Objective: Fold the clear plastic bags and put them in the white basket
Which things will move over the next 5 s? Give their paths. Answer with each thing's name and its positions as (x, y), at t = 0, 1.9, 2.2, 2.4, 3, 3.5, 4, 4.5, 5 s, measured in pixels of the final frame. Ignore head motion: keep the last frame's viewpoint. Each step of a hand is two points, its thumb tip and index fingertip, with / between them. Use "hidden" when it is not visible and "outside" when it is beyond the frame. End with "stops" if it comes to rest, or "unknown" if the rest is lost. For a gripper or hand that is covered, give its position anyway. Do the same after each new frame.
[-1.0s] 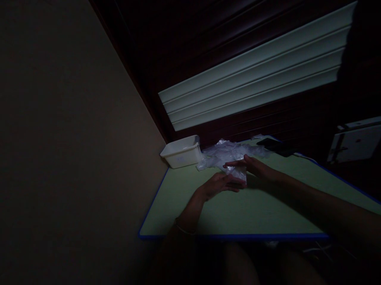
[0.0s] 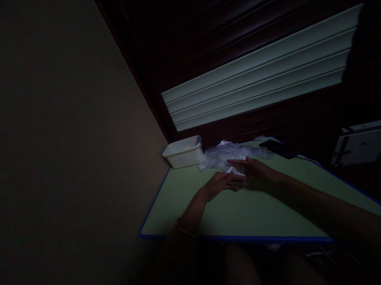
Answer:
left hand: (234, 173)/(246, 179) (242, 181)/(251, 181) (238, 177)/(247, 185) (230, 169)/(237, 176) (233, 170)/(238, 177) (233, 170)/(238, 177) (226, 170)/(229, 168) (227, 176)/(231, 168) (226, 176)/(220, 160)
right hand: (244, 157)/(227, 163) (245, 159)/(227, 165) (249, 152)/(230, 158) (245, 156)/(228, 162) (243, 152)/(232, 154) (238, 159)/(240, 167) (240, 152)/(241, 164) (234, 168)/(236, 176) (236, 168)/(243, 172)

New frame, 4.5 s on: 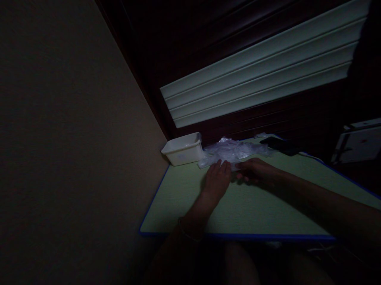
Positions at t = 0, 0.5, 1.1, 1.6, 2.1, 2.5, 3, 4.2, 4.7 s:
clear plastic bag: (233, 167) (232, 164) (230, 165) (233, 165) (232, 166) (233, 167) (233, 166) (224, 161) (225, 160)
left hand: (228, 173)/(232, 165) (226, 173)/(220, 157) (230, 165)/(229, 169) (229, 166)/(229, 169) (228, 165)/(228, 167) (225, 166)/(227, 164) (227, 165)/(226, 166) (224, 161)/(218, 155) (227, 162)/(220, 157)
right hand: (234, 165)/(236, 173) (237, 165)/(243, 169) (236, 166)/(242, 171) (236, 164)/(241, 170) (237, 163)/(238, 165) (239, 162)/(236, 163) (240, 164)/(236, 166) (233, 173)/(227, 152) (234, 171)/(230, 150)

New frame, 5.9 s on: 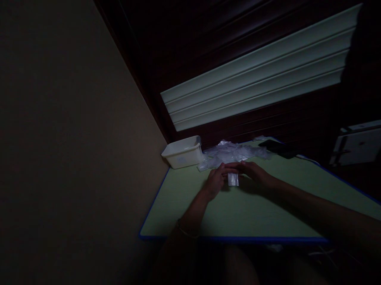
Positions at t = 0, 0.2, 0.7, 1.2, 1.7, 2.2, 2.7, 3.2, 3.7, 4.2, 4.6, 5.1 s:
clear plastic bag: (233, 178) (234, 177) (235, 172) (236, 170) (236, 168) (231, 166) (230, 165) (234, 168) (235, 167) (234, 166) (231, 162) (236, 169)
left hand: (224, 163)/(238, 171) (226, 165)/(240, 173) (228, 166)/(243, 175) (228, 166)/(244, 176) (228, 166)/(243, 178) (232, 169)/(240, 173) (234, 170)/(241, 175) (237, 174)/(244, 175) (239, 173)/(246, 175) (237, 174)/(245, 175) (236, 172)/(242, 175) (240, 176)/(248, 175)
right hand: (240, 162)/(226, 167) (241, 160)/(227, 165) (242, 156)/(229, 162) (243, 155)/(230, 160) (244, 154)/(231, 160) (241, 159)/(227, 161) (240, 161)/(226, 167) (243, 156)/(227, 163) (245, 154)/(228, 160) (248, 148)/(232, 150) (237, 163)/(225, 171) (245, 152)/(226, 165)

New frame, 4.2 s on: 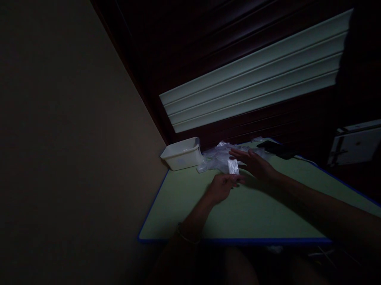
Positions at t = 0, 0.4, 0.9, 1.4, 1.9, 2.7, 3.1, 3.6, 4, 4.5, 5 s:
clear plastic bag: (233, 167) (230, 163) (235, 169) (237, 170) (243, 176) (243, 181) (242, 189) (242, 185) (243, 182) (245, 177) (244, 177)
left hand: (236, 175)/(244, 176) (235, 173)/(241, 176) (239, 177)/(247, 176) (243, 180)/(250, 180) (247, 185)/(255, 186) (234, 174)/(246, 182) (238, 178)/(247, 184) (240, 180)/(252, 187) (242, 182)/(255, 188) (243, 183)/(255, 190) (236, 173)/(239, 179)
right hand: (247, 148)/(231, 151) (236, 164)/(224, 172) (243, 153)/(225, 166) (250, 146)/(234, 150) (235, 163)/(243, 172) (237, 168)/(247, 177) (234, 175)/(243, 184) (234, 171)/(244, 180) (236, 168)/(248, 176) (237, 166)/(250, 173) (239, 163)/(250, 171)

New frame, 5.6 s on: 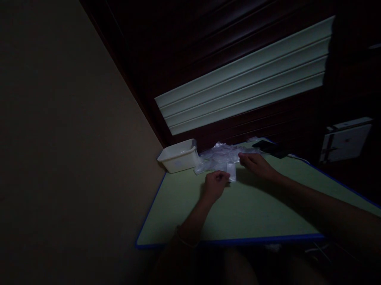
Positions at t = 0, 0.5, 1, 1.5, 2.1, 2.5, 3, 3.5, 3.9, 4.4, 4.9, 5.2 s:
clear plastic bag: (232, 173) (224, 170) (228, 169) (228, 175) (229, 176) (229, 177) (229, 178) (229, 176) stops
left hand: (229, 173)/(230, 177) (224, 174)/(226, 177) (228, 174)/(227, 174) (226, 171)/(225, 172) (228, 172)/(226, 174) (227, 172)/(227, 174) (229, 174)/(226, 177) (226, 172)/(226, 174) stops
right hand: (239, 154)/(245, 166) (226, 171)/(227, 179) (228, 169)/(233, 178) (229, 170)/(233, 176) (229, 171)/(232, 176) (229, 172)/(233, 176) (230, 174)/(232, 177) (230, 172)/(230, 173) (231, 171)/(230, 172) (234, 172)/(229, 174) (231, 171)/(228, 172) (229, 175)/(234, 180)

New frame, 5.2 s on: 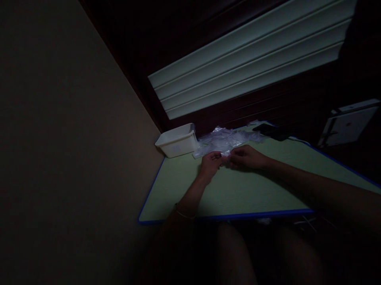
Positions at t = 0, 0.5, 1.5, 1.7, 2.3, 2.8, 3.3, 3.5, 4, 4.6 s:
left hand: (227, 157)/(224, 155) (227, 157)/(228, 161) (225, 152)/(224, 153) (227, 155)/(228, 158) (226, 157)/(228, 160) (228, 156)/(229, 156) (232, 160)/(236, 164) (231, 160)/(235, 164) (231, 161)/(234, 167) (228, 156)/(230, 163)
right hand: (228, 158)/(232, 162) (228, 156)/(231, 162) (230, 152)/(231, 156) (230, 156)/(230, 160) (231, 154)/(231, 158) (231, 153)/(232, 158) (230, 154)/(233, 160) (232, 152)/(233, 158) (233, 149)/(235, 154) (231, 151)/(233, 157)

